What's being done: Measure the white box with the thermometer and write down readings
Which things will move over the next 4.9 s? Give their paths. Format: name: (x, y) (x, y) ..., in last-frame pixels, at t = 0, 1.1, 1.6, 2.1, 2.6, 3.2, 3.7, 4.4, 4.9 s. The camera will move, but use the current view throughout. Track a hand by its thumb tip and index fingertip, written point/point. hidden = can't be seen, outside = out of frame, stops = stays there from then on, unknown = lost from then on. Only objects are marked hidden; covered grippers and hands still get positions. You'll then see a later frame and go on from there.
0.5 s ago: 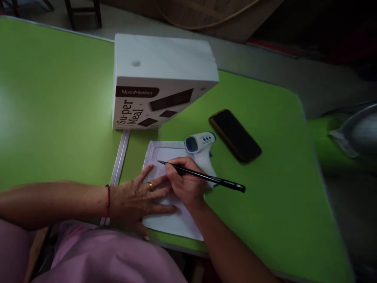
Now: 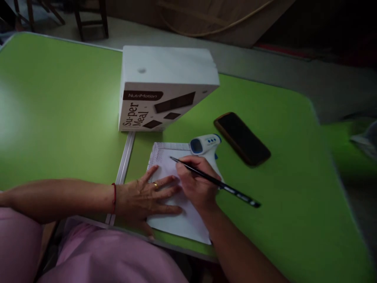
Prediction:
white Super Meal box: (164, 92) (164, 92) (164, 92) (164, 92) (164, 92) (164, 92) (164, 92) (164, 92) (161, 115)
white and blue infrared thermometer: (208, 153) (208, 153) (208, 153) (208, 153) (208, 153) (208, 153) (208, 153) (197, 163) (191, 164)
black pen: (214, 181) (206, 209) (203, 207) (200, 202) (201, 207) (195, 200) (195, 203) (190, 211) (190, 211)
left hand: (154, 238)/(181, 210) (162, 245)/(161, 186) (160, 236)/(161, 185) (161, 232)/(159, 182) (160, 230)/(157, 183) (159, 228)/(158, 185) (158, 232)/(163, 191) (160, 241)/(159, 201) unknown
right hand: (178, 162)/(176, 162) (165, 173)/(170, 160) (167, 174)/(169, 163) (166, 172)/(169, 162) (166, 174)/(169, 163) (166, 173)/(166, 163) (167, 172)/(166, 165) (181, 170)/(190, 157) (177, 169)/(191, 149)

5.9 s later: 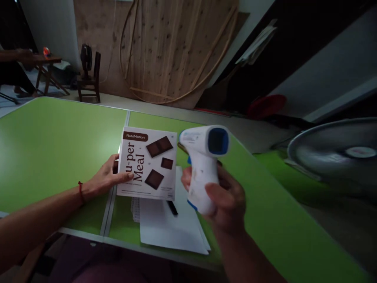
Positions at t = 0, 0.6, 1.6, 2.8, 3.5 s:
white and blue infrared thermometer: (203, 163) (178, 179) (178, 185) (176, 187) (181, 184)
left hand: (132, 175)/(128, 160) (134, 177)/(129, 159) (137, 184)/(129, 161) (139, 181)/(129, 157) (140, 179)/(130, 158)
right hand: (194, 175)/(189, 162) (174, 184)/(161, 177) (168, 189)/(160, 182) (168, 190)/(158, 185) (173, 189)/(167, 185)

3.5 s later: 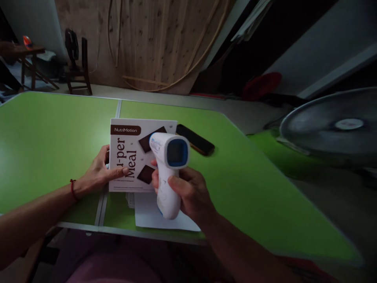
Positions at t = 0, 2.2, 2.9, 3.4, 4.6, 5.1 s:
white Super Meal box: (142, 156) hidden (124, 124) stops
white and blue infrared thermometer: (168, 171) (169, 157) stops
black pen: hidden (159, 177) (175, 167) (172, 167) (167, 170) (167, 170)
right hand: (161, 177)/(157, 174) (156, 169)/(152, 160) (150, 160)/(149, 163) (145, 167)/(145, 166) (143, 167)/(145, 171) (143, 168)/(145, 171)

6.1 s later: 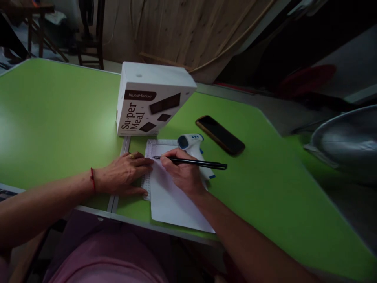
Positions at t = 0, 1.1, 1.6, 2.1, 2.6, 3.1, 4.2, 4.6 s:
black pen: (190, 162) (191, 161) (199, 160) (195, 161) (196, 161) (195, 161) (177, 173) (179, 173)
left hand: (148, 196)/(152, 171) (148, 196)/(153, 172) (148, 196)/(153, 171) (148, 195)/(153, 171) (147, 195)/(153, 171) (148, 195)/(153, 171) (152, 183)/(149, 169) (115, 100)/(99, 100)
right hand: (162, 157)/(163, 160) (163, 156)/(164, 160) (168, 155)/(168, 159) (166, 156)/(166, 159) (166, 156)/(167, 159) (166, 156)/(167, 160) (177, 154)/(161, 151) (176, 150)/(189, 138)

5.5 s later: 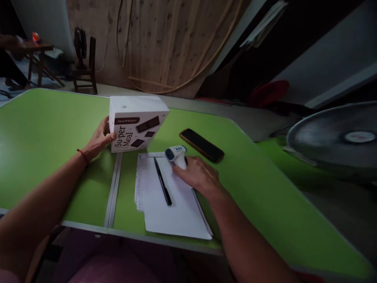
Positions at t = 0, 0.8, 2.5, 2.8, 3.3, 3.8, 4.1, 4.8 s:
white Super Meal box: (137, 125) (154, 133) (163, 139) (160, 140) (127, 115) (130, 118) stops
white and blue infrared thermometer: (178, 158) (215, 149) (189, 160) (186, 159) (182, 168) (182, 165) stops
black pen: (162, 182) (162, 182) (162, 182) (162, 182) (162, 182) (162, 182) (163, 180) (174, 175)
left hand: (120, 135)/(121, 119) (141, 147)/(139, 139) (146, 157)/(139, 141) (144, 157)/(137, 141) (121, 135)/(112, 120) (132, 134)/(114, 101) (145, 182)/(143, 155) (147, 191)/(145, 187)
right hand: (175, 166)/(180, 167) (198, 158)/(194, 149) (180, 166)/(171, 157) (174, 169)/(170, 167) (171, 165)/(183, 172) (168, 164)/(175, 163) (158, 175)/(155, 167) (164, 166)/(158, 165)

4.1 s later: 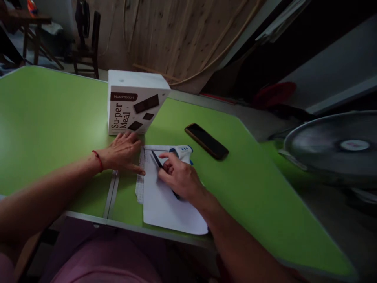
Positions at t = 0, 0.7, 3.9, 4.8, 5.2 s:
black pen: (165, 173) (180, 168) (183, 167) stops
left hand: (144, 174)/(143, 146) (145, 183)/(143, 179) unknown
right hand: (157, 168)/(155, 160) (166, 158)/(159, 158) (163, 164)/(162, 166) stops

